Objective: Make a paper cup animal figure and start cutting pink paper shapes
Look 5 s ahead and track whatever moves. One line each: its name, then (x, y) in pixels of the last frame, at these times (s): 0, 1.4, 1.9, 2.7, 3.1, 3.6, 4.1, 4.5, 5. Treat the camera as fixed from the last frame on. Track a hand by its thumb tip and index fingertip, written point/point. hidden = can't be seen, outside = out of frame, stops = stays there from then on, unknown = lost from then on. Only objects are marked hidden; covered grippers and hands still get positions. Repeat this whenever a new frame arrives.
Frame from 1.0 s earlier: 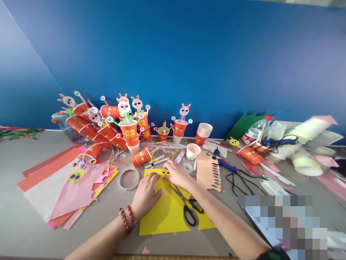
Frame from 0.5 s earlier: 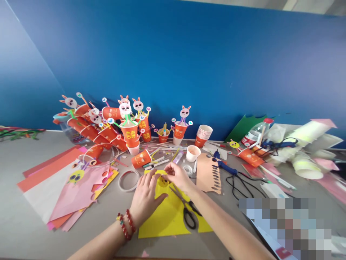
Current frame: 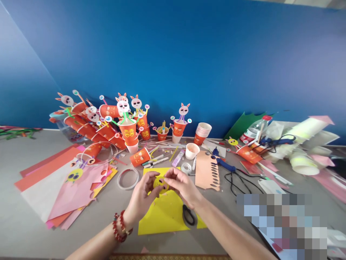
yellow paper animal face: (161, 184) (162, 189) (156, 181) hidden hidden hidden (170, 179) (173, 193) (168, 188)
purple and white glue stick: (178, 158) (178, 158) (174, 158) (171, 183) (179, 187) (206, 169) (199, 175) (194, 198) (195, 194)
purple glue stick cap: (175, 163) (175, 163) (169, 172) (161, 185) (170, 198) (159, 169) (165, 160) stops
left hand: (161, 185)/(158, 175) (166, 196)/(164, 181) (153, 177)/(163, 177) (163, 197)/(169, 194) (177, 212)/(181, 218) (164, 180)/(162, 182) (170, 180)/(172, 177) (170, 192)/(177, 183) (170, 186)/(175, 191)
right hand: (164, 178)/(167, 178) (165, 183)/(166, 184) (177, 159)/(175, 161) (171, 187)/(172, 179) (169, 189)/(172, 192) (201, 164)/(198, 160) (190, 177)/(188, 166) (184, 196)/(182, 190) (185, 192)/(184, 182)

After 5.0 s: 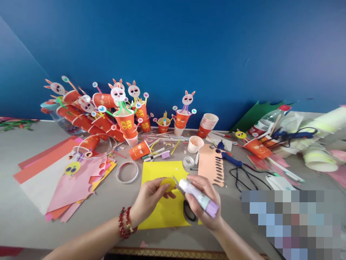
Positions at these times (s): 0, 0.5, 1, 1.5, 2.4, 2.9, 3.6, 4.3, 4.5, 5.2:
purple and white glue stick: (198, 198) (184, 197) (186, 195) (186, 197) (192, 189) (193, 188) (192, 194) (190, 197) (191, 196) (213, 166)
left hand: (171, 183)/(175, 188) (169, 191)/(176, 180) (170, 193)/(177, 179) (170, 193)/(177, 178) (171, 194)/(180, 179) (170, 193)/(179, 179) (172, 196)/(182, 181) (171, 195)/(180, 180) (171, 195)/(179, 180) (163, 179)/(171, 175)
right hand: (186, 190)/(185, 180) (177, 196)/(177, 190) (177, 193)/(179, 189) (177, 191)/(180, 191) (180, 189)/(185, 190) (182, 187)/(186, 189) (180, 192)/(185, 192) (179, 192)/(184, 192) (181, 190)/(185, 190) (210, 164)/(207, 161)

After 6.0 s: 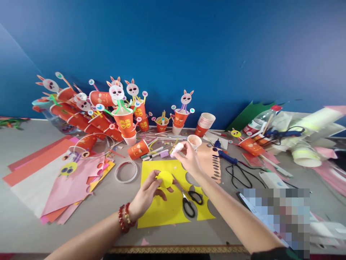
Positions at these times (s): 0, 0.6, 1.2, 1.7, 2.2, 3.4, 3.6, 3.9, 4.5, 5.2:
yellow paper animal face: (165, 179) (165, 179) (165, 181) (166, 181) (165, 180) (165, 180) (160, 173) (164, 178) (165, 178) (155, 167)
purple glue stick cap: (164, 154) (164, 154) (161, 152) (178, 140) (177, 142) stops
left hand: (163, 177)/(163, 176) (163, 178)/(161, 175) (163, 179)/(163, 178) (164, 178)/(162, 177) (163, 178)/(162, 177) (163, 177)/(162, 176) (159, 171)/(158, 172) (163, 175)/(162, 170) (162, 175)/(161, 177) (154, 166)/(150, 170)
right hand: (175, 153)/(177, 148) (173, 153)/(174, 137) (161, 148)/(158, 149) (179, 142)/(177, 137) (178, 145)/(175, 140) (178, 148)/(178, 135) (180, 152)/(180, 143) (172, 177)/(169, 171) (171, 177)/(175, 180) (166, 186)/(164, 188)

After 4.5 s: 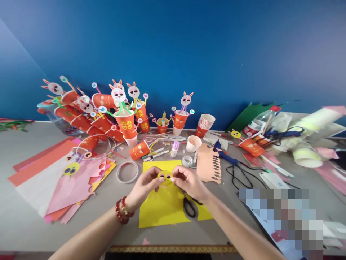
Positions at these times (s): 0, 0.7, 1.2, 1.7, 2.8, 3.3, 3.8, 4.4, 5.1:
yellow paper animal face: (165, 178) (156, 166) (154, 167) (165, 185) (172, 189) (172, 191) stops
small paper ear: hidden hidden hidden (172, 175) (176, 184) (176, 176) (175, 179) (174, 180) (174, 182)
left hand: (162, 175)/(162, 177) (154, 166)/(151, 169) (154, 166)/(150, 170) (164, 182)/(160, 186) (165, 193)/(174, 193) (173, 189)/(171, 193) stops
right hand: (171, 177)/(175, 179) (167, 186)/(165, 188) (166, 184)/(165, 184) (174, 174)/(175, 175) (182, 184)/(174, 186) (180, 179)/(173, 174) (178, 181)/(171, 177) (177, 184)/(170, 177) (176, 186)/(169, 176)

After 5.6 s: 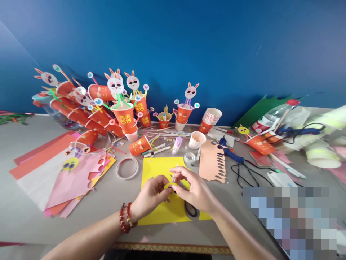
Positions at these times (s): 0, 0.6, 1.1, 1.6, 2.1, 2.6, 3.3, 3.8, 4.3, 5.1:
yellow paper animal face: (170, 190) (168, 184) (149, 163) (151, 165) (164, 179) stops
small paper ear: (174, 180) (167, 174) (144, 154) (146, 157) (160, 169) stops
small paper ear: hidden hidden hidden (155, 179) (173, 169) (171, 171) stops
left hand: (174, 188)/(169, 190) (169, 180)/(165, 183) (150, 162)/(147, 164) (151, 164)/(148, 167) (163, 174)/(158, 179) (165, 177)/(159, 182) stops
right hand: (175, 186)/(170, 172) (176, 178)/(173, 168) (157, 182)/(154, 179) (157, 181)/(154, 183) (174, 167)/(175, 167) (171, 170)/(174, 173) (170, 170)/(174, 174) (170, 170)/(173, 174) (170, 170)/(173, 173) (169, 173)/(170, 165)

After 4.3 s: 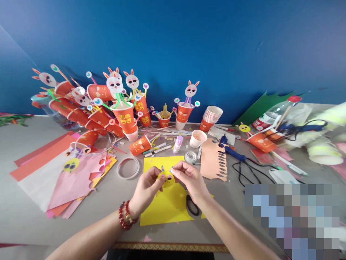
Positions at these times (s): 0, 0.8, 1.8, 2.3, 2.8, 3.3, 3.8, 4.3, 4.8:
yellow paper animal face: (167, 179) (166, 181) (166, 179) (165, 179) (166, 178) (166, 179) (168, 176) (164, 168) (166, 166)
small paper ear: (163, 169) (163, 170) (163, 169) (162, 169) (163, 169) (163, 170) (164, 166) (161, 160) (163, 158)
small paper ear: (171, 170) (171, 171) (170, 170) (170, 170) (171, 170) (172, 171) (172, 167) (168, 160) (170, 158)
left hand: (166, 175)/(161, 181) (167, 176)/(161, 182) (166, 175)/(161, 181) (165, 176)/(161, 180) (166, 176)/(162, 180) (168, 177)/(164, 181) (163, 174)/(160, 177) (160, 170)/(157, 174) (162, 168)/(159, 171)
right hand: (171, 170)/(174, 173) (170, 172)/(171, 164) (169, 173)/(169, 172) (168, 173)/(167, 170) (167, 175)/(169, 174) (168, 173)/(169, 172) (171, 170)/(174, 172) (169, 170)/(174, 174) (173, 166)/(175, 171)

